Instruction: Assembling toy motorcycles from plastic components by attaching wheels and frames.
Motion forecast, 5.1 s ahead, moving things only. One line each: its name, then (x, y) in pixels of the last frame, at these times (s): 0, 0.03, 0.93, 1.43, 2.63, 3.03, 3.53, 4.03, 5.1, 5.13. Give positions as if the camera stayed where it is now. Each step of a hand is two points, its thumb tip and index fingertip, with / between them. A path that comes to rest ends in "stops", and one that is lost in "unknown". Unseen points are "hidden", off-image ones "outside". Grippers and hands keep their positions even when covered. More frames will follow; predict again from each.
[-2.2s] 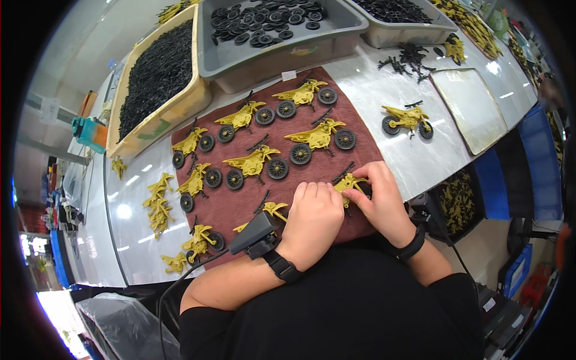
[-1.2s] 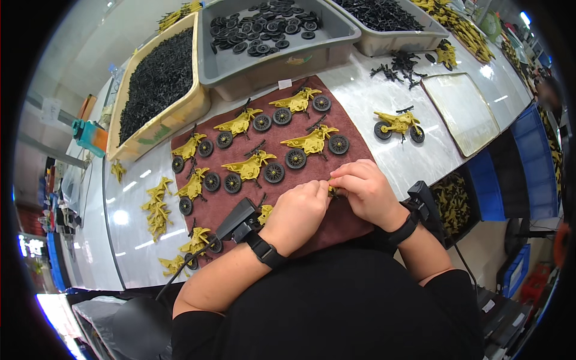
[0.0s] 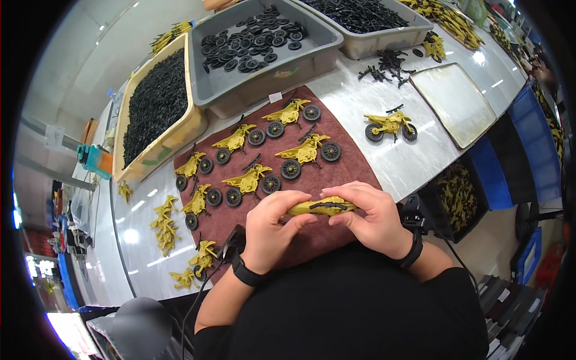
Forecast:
yellow toy motorcycle: (321, 207) (322, 207) (324, 210) (322, 213) (339, 201) stops
yellow toy motorcycle: (306, 152) (306, 152) (306, 152) (306, 152) (306, 152) (306, 152) (321, 141) (317, 146) (312, 148) (311, 149)
yellow plastic frame half: (183, 278) (183, 278) (183, 278) (183, 278) (185, 275) (197, 238) (311, 145) (310, 148) hidden hidden
left hand: (314, 219)/(308, 195) (314, 219)/(308, 196) (314, 225)/(312, 203) (309, 232)/(303, 206) (189, 286)/(178, 271) (204, 255)/(188, 226) (310, 162)/(309, 143) (310, 164)/(304, 156) (310, 162)/(305, 150) (310, 162)/(305, 149)
right hand: (329, 221)/(327, 192) (329, 220)/(327, 192) (330, 223)/(328, 200) (333, 224)/(329, 199) (311, 157)/(306, 139) (328, 148)/(324, 142) (319, 146)/(326, 132) (317, 150)/(326, 136) (322, 151)/(308, 141) (321, 149)/(308, 140)

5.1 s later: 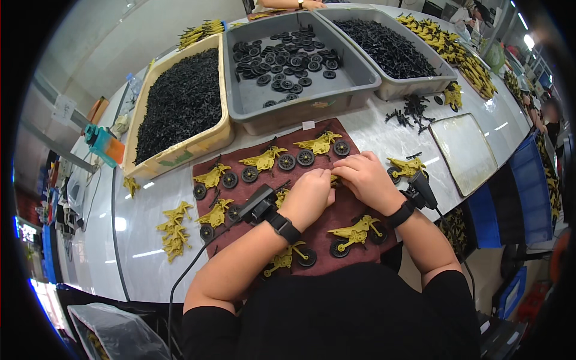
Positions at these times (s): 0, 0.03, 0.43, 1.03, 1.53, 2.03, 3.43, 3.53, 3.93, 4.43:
yellow toy motorcycle: (335, 180) (334, 180) (331, 178) (353, 193) (355, 196) (346, 192) (349, 196) (347, 196) (350, 198) (360, 211)
left hand: (331, 193)/(328, 181) (332, 193)/(329, 180) (328, 186)/(325, 179) (346, 209)/(345, 186) (340, 226)/(343, 198) (335, 219)/(338, 195) (337, 223)/(342, 200) (335, 224)/(340, 202) (337, 233)/(346, 209) (345, 246)/(354, 224)
right hand: (344, 185)/(334, 173) (344, 183)/(334, 173) (339, 176)/(337, 174) (357, 205)/(355, 178) (365, 217)/(368, 175) (359, 218)/(366, 212) (364, 225)/(369, 209) (363, 227)/(368, 216) (359, 235)/(367, 229) (360, 244)/(368, 245)

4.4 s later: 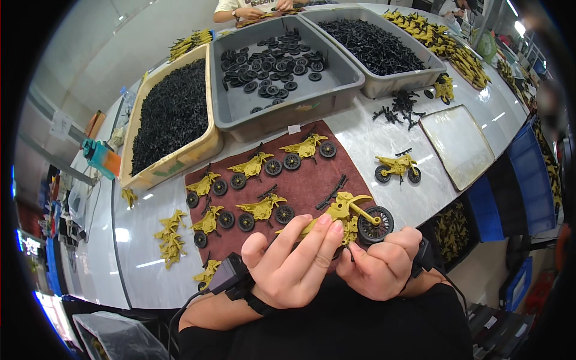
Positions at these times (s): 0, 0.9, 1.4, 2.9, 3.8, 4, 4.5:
yellow toy motorcycle: (340, 211) (332, 217) (339, 218) (317, 217) (329, 188) (326, 190) (301, 198)
yellow plastic frame half: (172, 220) (172, 220) (172, 220) (172, 220) (172, 220) (177, 218) (148, 206)
left hand: (325, 248)/(333, 225) (328, 236)/(322, 213) (329, 239)/(328, 213) (306, 234)/(304, 208) (171, 224)/(164, 213) (184, 223)/(177, 212) (160, 207)/(156, 197)
right hand: (342, 245)/(349, 247) (348, 231)/(352, 222) (338, 242)/(374, 194) (330, 226)/(326, 200) (347, 176)/(350, 165) (342, 183)/(355, 159) (327, 163)/(334, 141)

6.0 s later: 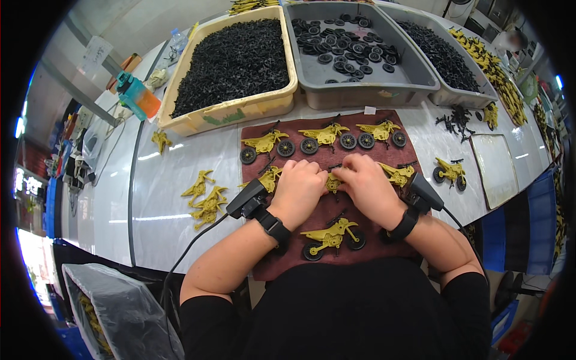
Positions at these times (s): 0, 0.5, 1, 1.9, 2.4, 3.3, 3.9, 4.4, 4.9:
yellow toy motorcycle: (333, 182) (331, 172) (329, 167) (347, 164) (363, 179) (374, 220) (366, 189) (365, 186) (378, 211)
left hand: (321, 193)/(322, 177) (322, 185)/(319, 175) (324, 177)/(321, 170) (331, 193)/(342, 167) (346, 205)/(349, 179) (360, 237)/(372, 210) (340, 215)/(355, 189) (350, 217)/(362, 189) (361, 227)/(371, 200)
right hand: (341, 189)/(340, 169) (341, 190)/(332, 167) (342, 169)/(335, 162) (360, 188)/(368, 187) (368, 214)/(399, 185) (370, 237)/(380, 204) (386, 203)/(414, 158) (370, 232)/(376, 220) (397, 213)/(417, 171)

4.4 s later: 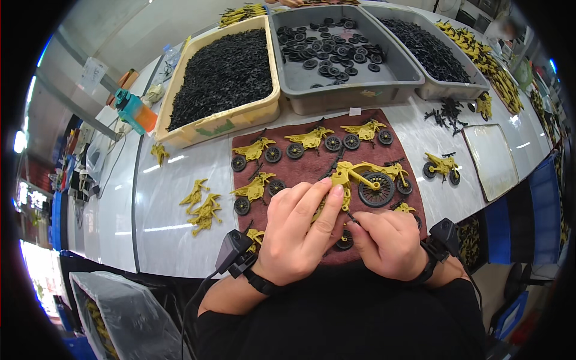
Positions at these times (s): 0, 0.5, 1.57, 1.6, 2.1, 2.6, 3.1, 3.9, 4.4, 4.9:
yellow toy motorcycle: (340, 184) (353, 208) (342, 218) (343, 220) (355, 227) (338, 204) (329, 202) (303, 177) (310, 179) (326, 170)
left hand: (329, 215)/(335, 187) (339, 225)/(346, 197) (333, 228)/(344, 200) (332, 228)/(344, 200) (344, 249)/(345, 182) (327, 220)/(316, 195) (318, 216)/(317, 191) (190, 194)/(192, 184) (196, 209)/(194, 197) (220, 215)/(208, 194)
right hand: (349, 229)/(354, 218) (374, 209)/(391, 166) (355, 227)/(362, 201) (355, 227)/(362, 201) (373, 227)/(375, 224) (371, 212)/(369, 166) (349, 213)/(348, 183) (307, 170)/(319, 174) (309, 169)/(320, 164) (272, 189)/(276, 182)

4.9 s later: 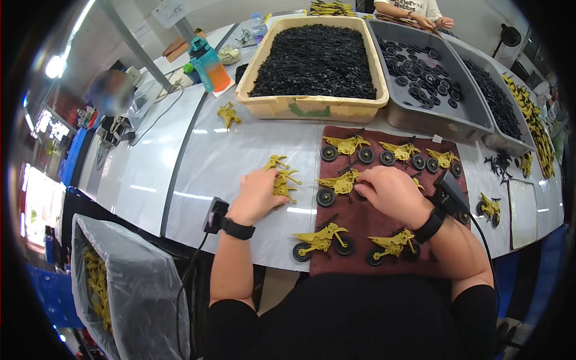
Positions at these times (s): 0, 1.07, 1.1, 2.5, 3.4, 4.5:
yellow toy motorcycle: (341, 184) (348, 181) (348, 181) (338, 174) (337, 173) (338, 191)
yellow plastic frame half: (283, 182) (344, 182) (344, 182) hidden hidden hidden
left hand: (285, 200)/(278, 175) (339, 198)/(340, 179) (339, 198)/(340, 180) (334, 183)/(333, 171) (328, 178)/(330, 161) (268, 167)/(265, 152)
right hand: (361, 188)/(363, 183) (356, 181)/(363, 171) (356, 182)/(364, 172) (349, 176)/(349, 174) (352, 182)/(348, 163) (345, 190)/(362, 172)

